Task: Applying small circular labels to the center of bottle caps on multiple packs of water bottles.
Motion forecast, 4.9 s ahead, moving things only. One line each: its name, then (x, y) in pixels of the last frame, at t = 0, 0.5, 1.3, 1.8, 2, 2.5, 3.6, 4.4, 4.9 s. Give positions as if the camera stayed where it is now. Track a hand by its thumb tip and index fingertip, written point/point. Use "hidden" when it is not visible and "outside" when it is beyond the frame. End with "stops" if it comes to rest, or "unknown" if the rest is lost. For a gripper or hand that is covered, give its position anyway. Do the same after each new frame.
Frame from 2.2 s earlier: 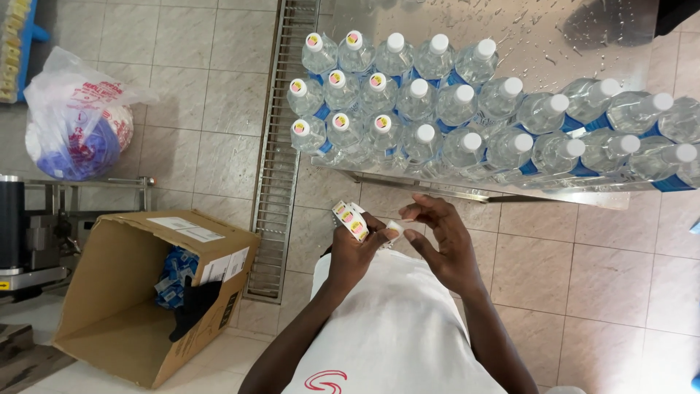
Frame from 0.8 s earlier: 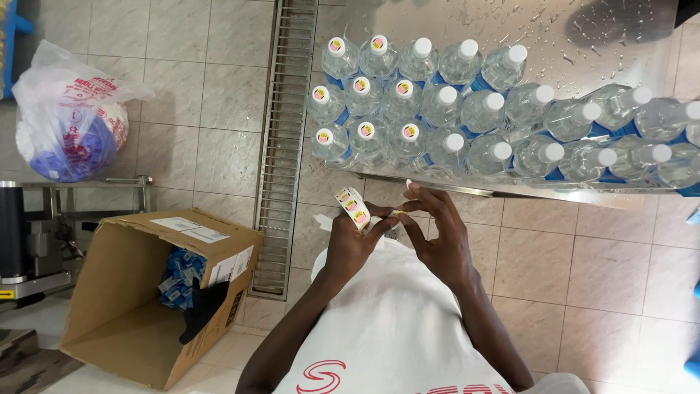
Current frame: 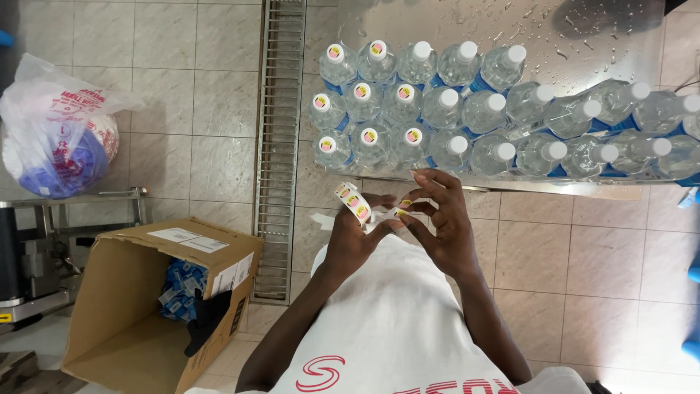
strip of round labels: (355, 204) (348, 198) (322, 203) (329, 189) (334, 188) (329, 190) (333, 190) (334, 192) (339, 193)
round pink and yellow sticker: (400, 213) (390, 206) (410, 107) (422, 48) stops
round pink and yellow sticker: (406, 202) (397, 188) (433, 45) (430, 30) (427, 32) (435, 27) (465, 47) stops
left hand: (403, 223)/(393, 201) (387, 210)/(386, 202) (358, 216)/(352, 224) (367, 199)/(359, 208) (371, 196)/(364, 207) (364, 196)/(356, 210) (367, 200)/(360, 211) stops
right hand: (404, 216)/(418, 176) (391, 207)/(404, 167) (423, 56)/(441, 23) (422, 41)/(435, 8) (422, 42)/(426, 10) (417, 43)/(436, 8) (469, 43)/(468, 28) (452, 94)/(455, 69) (450, 100)/(451, 75)

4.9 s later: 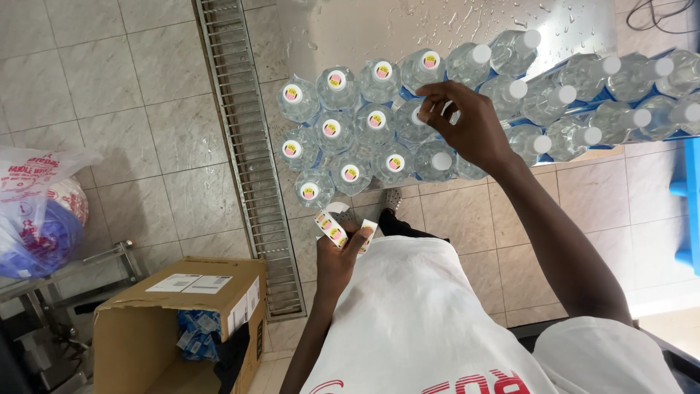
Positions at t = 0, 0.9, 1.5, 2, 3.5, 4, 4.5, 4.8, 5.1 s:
strip of round labels: (332, 229) (336, 228) (339, 225) (340, 226) (339, 228) (332, 234) (312, 249) stops
left hand: (367, 230)/(361, 241) (371, 232)/(365, 238) (376, 233)/(368, 241) (376, 233)/(368, 241) (379, 231)/(371, 241) (369, 245)/(367, 243) (352, 245)/(352, 240) (350, 246)/(349, 244) (352, 250)/(345, 254)
right hand: (423, 115)/(419, 91) (443, 138)/(446, 128) (443, 160)/(443, 158) (439, 164)/(437, 154) (417, 207)/(415, 193) (376, 252)/(373, 234) (361, 246)/(357, 238) (360, 245)/(357, 241) (352, 258)/(355, 243)

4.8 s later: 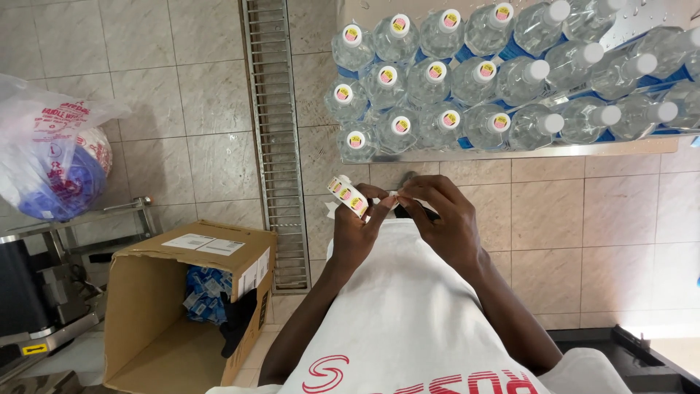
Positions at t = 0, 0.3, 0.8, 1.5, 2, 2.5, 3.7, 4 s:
strip of round labels: (349, 197) (348, 195) (355, 192) (357, 192) (360, 190) (362, 189) (376, 182) (383, 180)
round pink and yellow sticker: hidden hidden hidden hidden hidden (408, 194) (517, 146) (553, 124)
round pink and yellow sticker: hidden hidden hidden hidden (415, 192) (417, 183) (531, 129) hidden
left hand: (391, 200)/(388, 201) (393, 205)/(383, 210) (399, 202)/(393, 201) (398, 201)/(398, 191) (402, 204)/(390, 207) (403, 200)/(400, 194) (418, 192)/(405, 199) (425, 194)/(410, 199)
right hand: (404, 198)/(403, 192) (395, 210)/(401, 194) (406, 193)/(414, 173) (412, 197)/(420, 163) (410, 206)/(424, 167) (416, 193)/(423, 161) (519, 143)/(564, 109) (558, 113)/(595, 82)

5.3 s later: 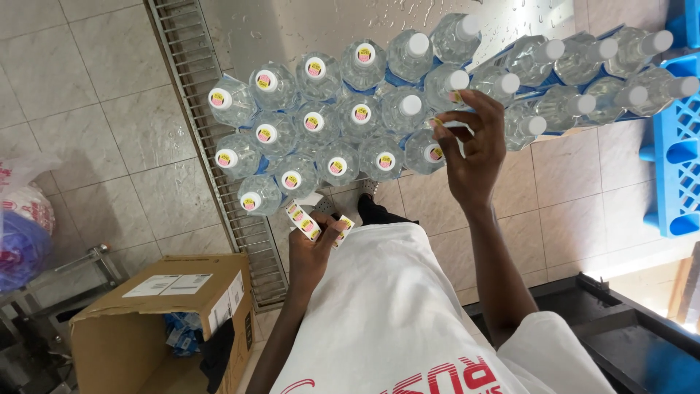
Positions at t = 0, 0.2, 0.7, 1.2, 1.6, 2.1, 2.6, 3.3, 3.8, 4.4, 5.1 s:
strip of round labels: (304, 222) (305, 221) (302, 222) (301, 223) (297, 224) (299, 223) (303, 220) (304, 222) (301, 223) (295, 234) (294, 237)
round pink and yellow sticker: (434, 124) (417, 107) (411, 105) stops
left hand: (343, 224)/(336, 232) (343, 224)/(336, 233) (341, 222)/(335, 231) (338, 221)/(331, 233) (334, 222)/(328, 231) (336, 222)/(329, 233) (341, 219)/(333, 232) (341, 222)/(334, 231) (342, 223)/(334, 233) (340, 238)/(339, 231) (344, 247)/(337, 249)
right hand: (440, 123)/(463, 93) (422, 98)/(431, 70) (414, 100)/(409, 75) (420, 73)/(430, 35) (419, 40)/(425, 15) (418, 38)/(416, 10) (468, 19)/(477, 21) (468, 22)/outside (411, 139)/(409, 129) (346, 236)/(345, 220) (346, 253)/(352, 229)

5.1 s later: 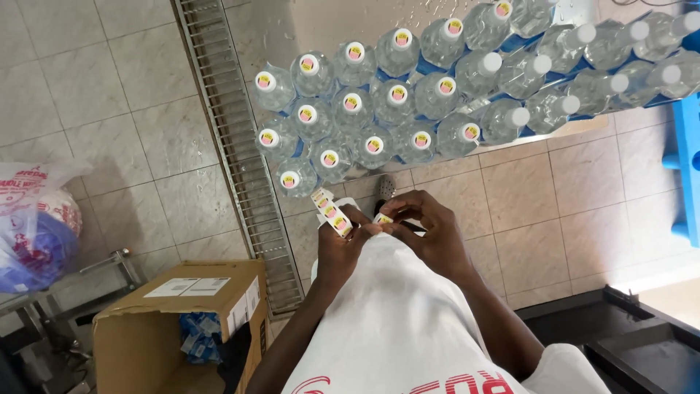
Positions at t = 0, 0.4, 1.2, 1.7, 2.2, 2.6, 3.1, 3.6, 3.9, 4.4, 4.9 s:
strip of round labels: (332, 214) (343, 213) (357, 200) (363, 194) (362, 195) (360, 194) (373, 191) (384, 192) (399, 188) (412, 181) (404, 180)
round pink and yellow sticker: hidden hidden hidden hidden hidden hidden hidden (439, 194) (454, 190) (531, 118) (526, 114)
round pink and yellow sticker: hidden hidden hidden hidden hidden hidden hidden hidden hidden (537, 109) (521, 91)
left hand: (381, 225)/(373, 228) (385, 217)/(382, 214) (394, 210)/(395, 202) (400, 202)/(403, 197) (404, 203)/(395, 209) (406, 203)/(394, 213) (419, 209)/(407, 203) (420, 208)/(417, 202) (436, 198)/(432, 195) (459, 191)/(446, 196) (448, 192)/(436, 195)
right hand: (385, 229)/(390, 205) (398, 213)/(400, 189) (410, 199)/(411, 161) (414, 198)/(417, 157) (422, 198)/(428, 159) (484, 169)/(515, 132) (427, 203)/(439, 166) (440, 197)/(450, 166) (452, 190)/(471, 154) (532, 118)/(560, 87) (525, 114)/(534, 91)

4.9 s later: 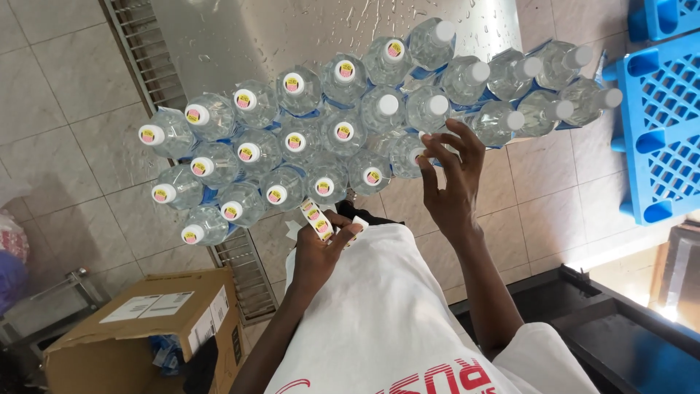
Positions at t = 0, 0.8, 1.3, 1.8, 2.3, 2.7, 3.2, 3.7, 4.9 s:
strip of round labels: (317, 220) (305, 227) (304, 225) (303, 224) (303, 224) (303, 224) (302, 225) (305, 227) (313, 233)
round pink and yellow sticker: (416, 134) (387, 105) stops
round pink and yellow sticker: hidden hidden (399, 84) (396, 82) (411, 64) (423, 49) (440, 30) stops
round pink and yellow sticker: hidden (398, 74) (401, 68) (401, 58) (400, 48) (400, 40) outside outside (436, 106)
left hand: (360, 231)/(352, 232) (341, 236)/(337, 239) (339, 234)/(332, 236) (338, 233)/(332, 236) (338, 233)/(332, 237) (338, 234)/(333, 237) (334, 235)/(332, 238) (337, 239)/(332, 243) (345, 251)/(339, 252)
right hand: (424, 154)/(424, 137) (392, 100)/(398, 75) (391, 100)/(404, 69) (387, 101)/(394, 73) (384, 96)/(383, 74) (395, 76)/(403, 44) (439, 29)/(454, 1) (443, 29)/outside (435, 106)/(438, 107)

